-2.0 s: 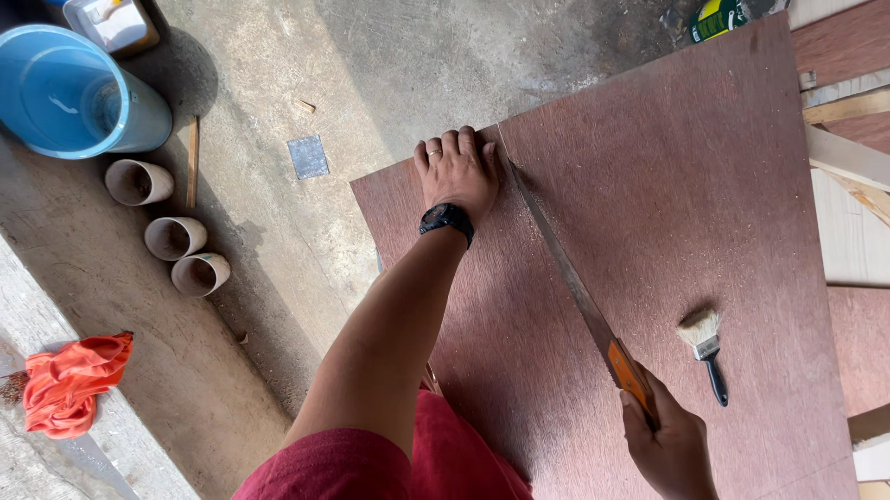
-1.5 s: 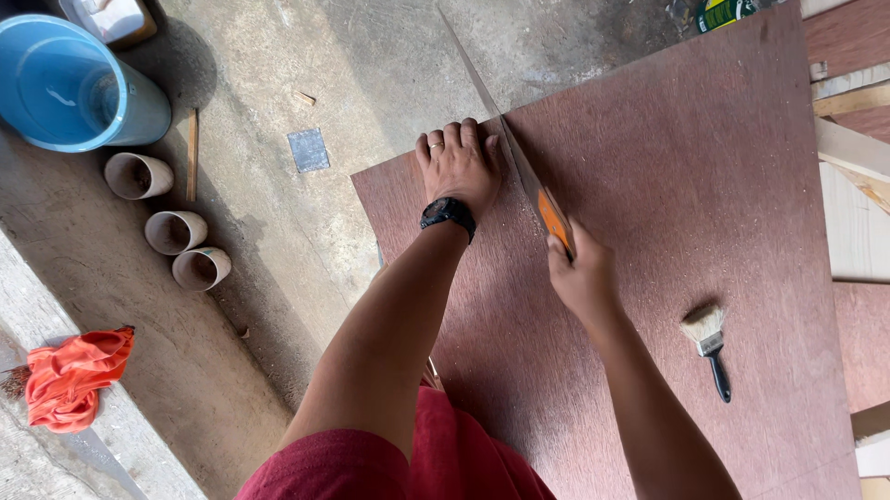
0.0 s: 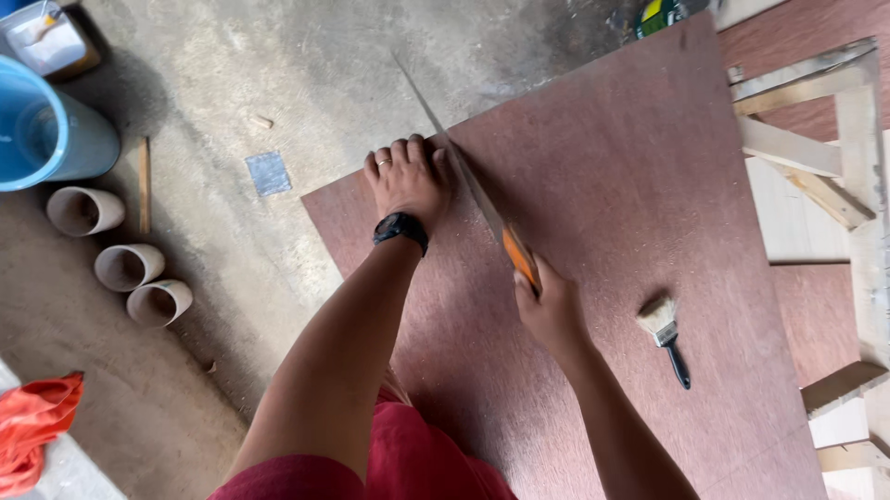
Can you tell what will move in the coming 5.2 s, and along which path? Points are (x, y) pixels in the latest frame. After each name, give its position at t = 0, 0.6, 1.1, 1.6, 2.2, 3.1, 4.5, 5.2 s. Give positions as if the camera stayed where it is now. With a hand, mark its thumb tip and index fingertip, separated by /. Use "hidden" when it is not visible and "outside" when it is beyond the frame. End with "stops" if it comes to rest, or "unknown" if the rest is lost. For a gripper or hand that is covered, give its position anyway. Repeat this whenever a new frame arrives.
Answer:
hand saw with orange handle: (480, 197) (465, 166) (497, 232) (530, 284) (494, 227) (509, 160) (575, 333) (577, 328)
reddish-brown plywood sheet: (595, 275) (595, 275) (595, 275) (595, 275) (595, 275) (595, 275) (644, 356) (653, 343)
left hand: (445, 155)/(418, 143) (445, 153)/(420, 144) (442, 153)/(418, 144) (443, 156)/(419, 147) (442, 156)/(420, 145) (434, 152)/(417, 142) (458, 233)/(441, 203) (419, 224)/(397, 233)
right hand: (518, 277)/(519, 250) (499, 239)/(501, 212) (540, 318)/(537, 292) (575, 375)/(577, 345) (538, 316)/(538, 286) (553, 278)/(553, 245) (585, 448)/(587, 420) (606, 445)/(612, 410)

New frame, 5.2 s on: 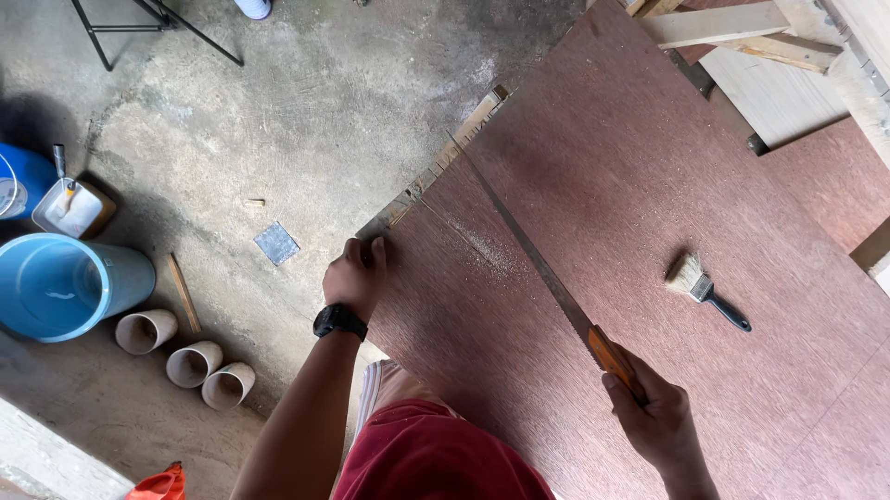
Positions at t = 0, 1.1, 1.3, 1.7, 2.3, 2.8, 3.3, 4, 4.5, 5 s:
hand saw with orange handle: (551, 281) (421, 193) (389, 147) (377, 140) (397, 169) (415, 185) (415, 188) (402, 177) (355, 136) (425, 194)
reddish-brown plywood sheet: (626, 268) (533, 190) (522, 175) (517, 179) (520, 191) stops
left hand: (378, 242)/(366, 257) (287, 135)/(272, 172) (282, 127)/(268, 155) (290, 125)/(275, 140) (310, 115)/(290, 113) (385, 201)/(355, 172) stops
right hand: (612, 379)/(610, 345) (490, 276)/(483, 241) (455, 228)/(447, 201) (446, 215)/(438, 190) (463, 244)/(459, 209) (470, 249)/(469, 215) (473, 249)/(467, 218) (463, 242)/(460, 212) (402, 193)/(407, 166) (482, 254)/(481, 225)

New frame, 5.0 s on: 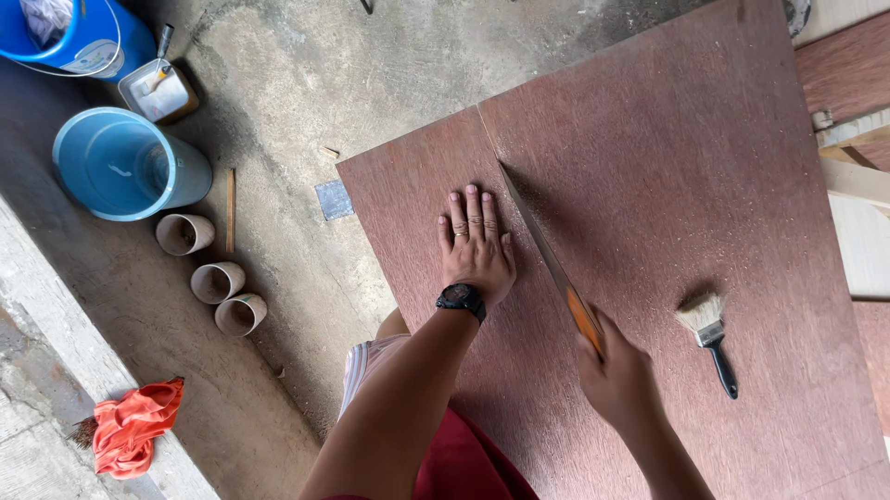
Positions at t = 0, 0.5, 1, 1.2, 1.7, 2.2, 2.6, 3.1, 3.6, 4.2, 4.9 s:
hand saw with orange handle: (545, 250) (556, 273) (504, 163) (546, 255) (502, 165) (543, 250) (519, 198) (514, 189) (573, 301) (553, 266) (558, 276)
right hand: (583, 336)/(590, 305) (594, 374)/(602, 331) (530, 239)/(538, 209) (581, 347)/(583, 311) (529, 243)/(534, 210) (576, 339)/(583, 306) (548, 281)/(552, 247) (540, 268)/(546, 241) (618, 414)/(624, 373) (592, 359)/(594, 322) (596, 373)/(598, 336)

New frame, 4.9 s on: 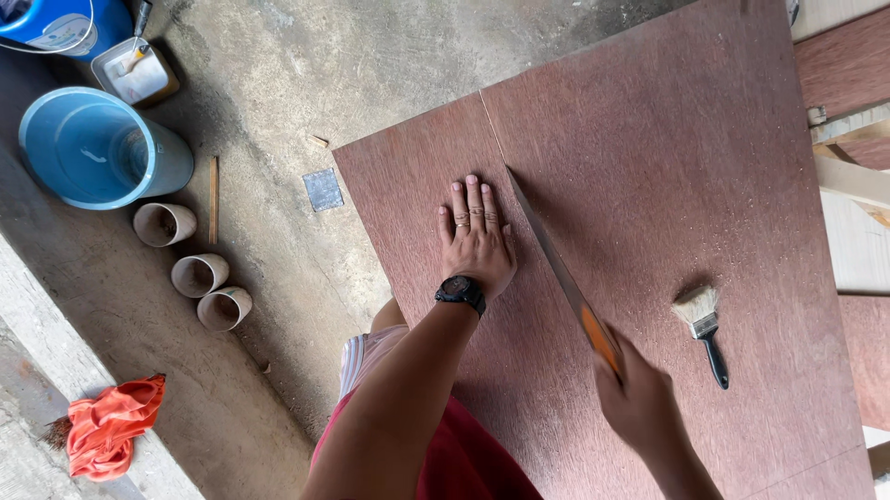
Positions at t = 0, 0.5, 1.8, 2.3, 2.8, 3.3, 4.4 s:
hand saw with orange handle: (559, 267) (510, 164) (516, 177) (550, 244) (514, 175) (535, 222) (546, 243)
left hand: (506, 230)/(485, 186) (507, 230)/(486, 186) (510, 233)/(490, 190) (516, 249)/(498, 208) stops
right hand: (597, 364)/(598, 327) (537, 239)/(543, 211) (542, 254)/(547, 229) (587, 337)/(588, 299) (541, 248)/(548, 220) (565, 306)/(566, 274) (583, 336)/(581, 300)

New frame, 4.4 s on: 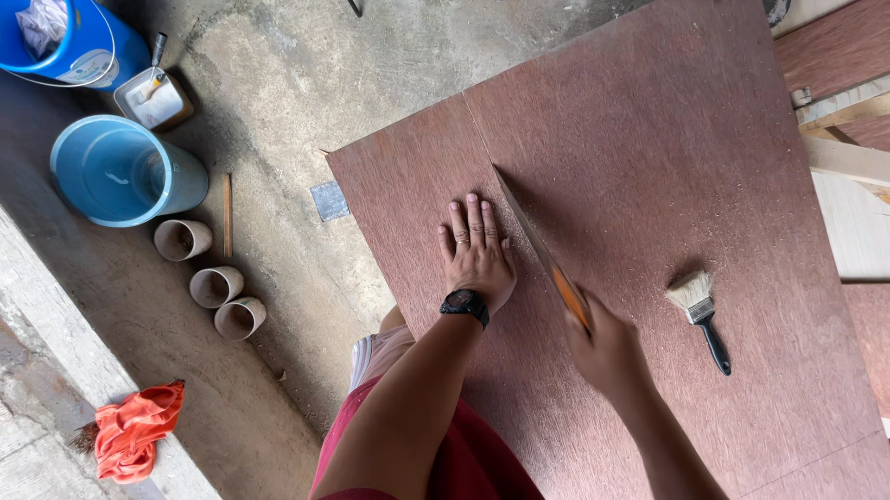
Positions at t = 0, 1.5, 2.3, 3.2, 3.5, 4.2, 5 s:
hand saw with orange handle: (531, 235) (556, 282) (568, 305) (538, 263) (506, 194) (502, 185) (510, 198)
right hand: (571, 323)/(568, 289) (590, 372)/(595, 341) (612, 403)/(612, 363) (576, 354)/(578, 318) (532, 271)/(533, 271) (529, 253)/(532, 226) (540, 276)/(545, 246)

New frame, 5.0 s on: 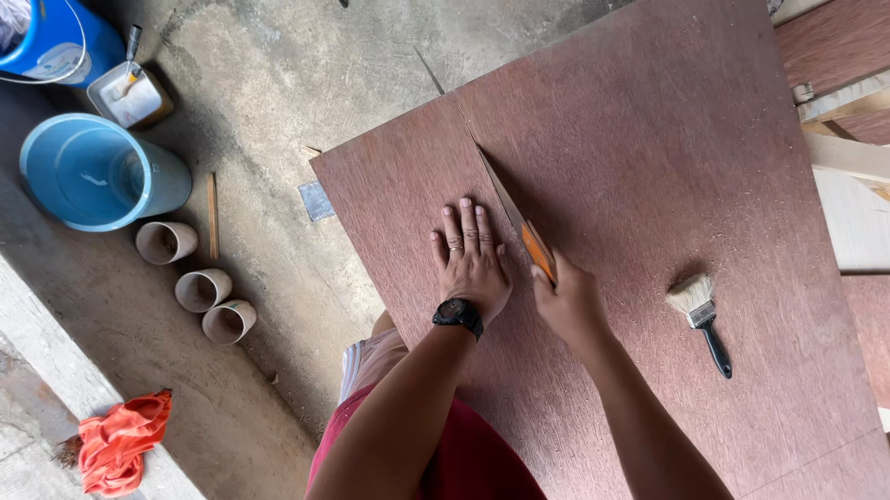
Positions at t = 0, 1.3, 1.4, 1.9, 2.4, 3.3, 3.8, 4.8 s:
hand saw with orange handle: (505, 197) (498, 185) (498, 187) (528, 247) (573, 321) (535, 262) (561, 302) (518, 224)
right hand: (537, 278)/(542, 247) (529, 259)/(533, 228) (526, 257)/(530, 225) (557, 330)/(561, 299) (613, 417)/(614, 381) (567, 343)/(570, 314) (596, 393)/(601, 358) (544, 298)/(547, 271)

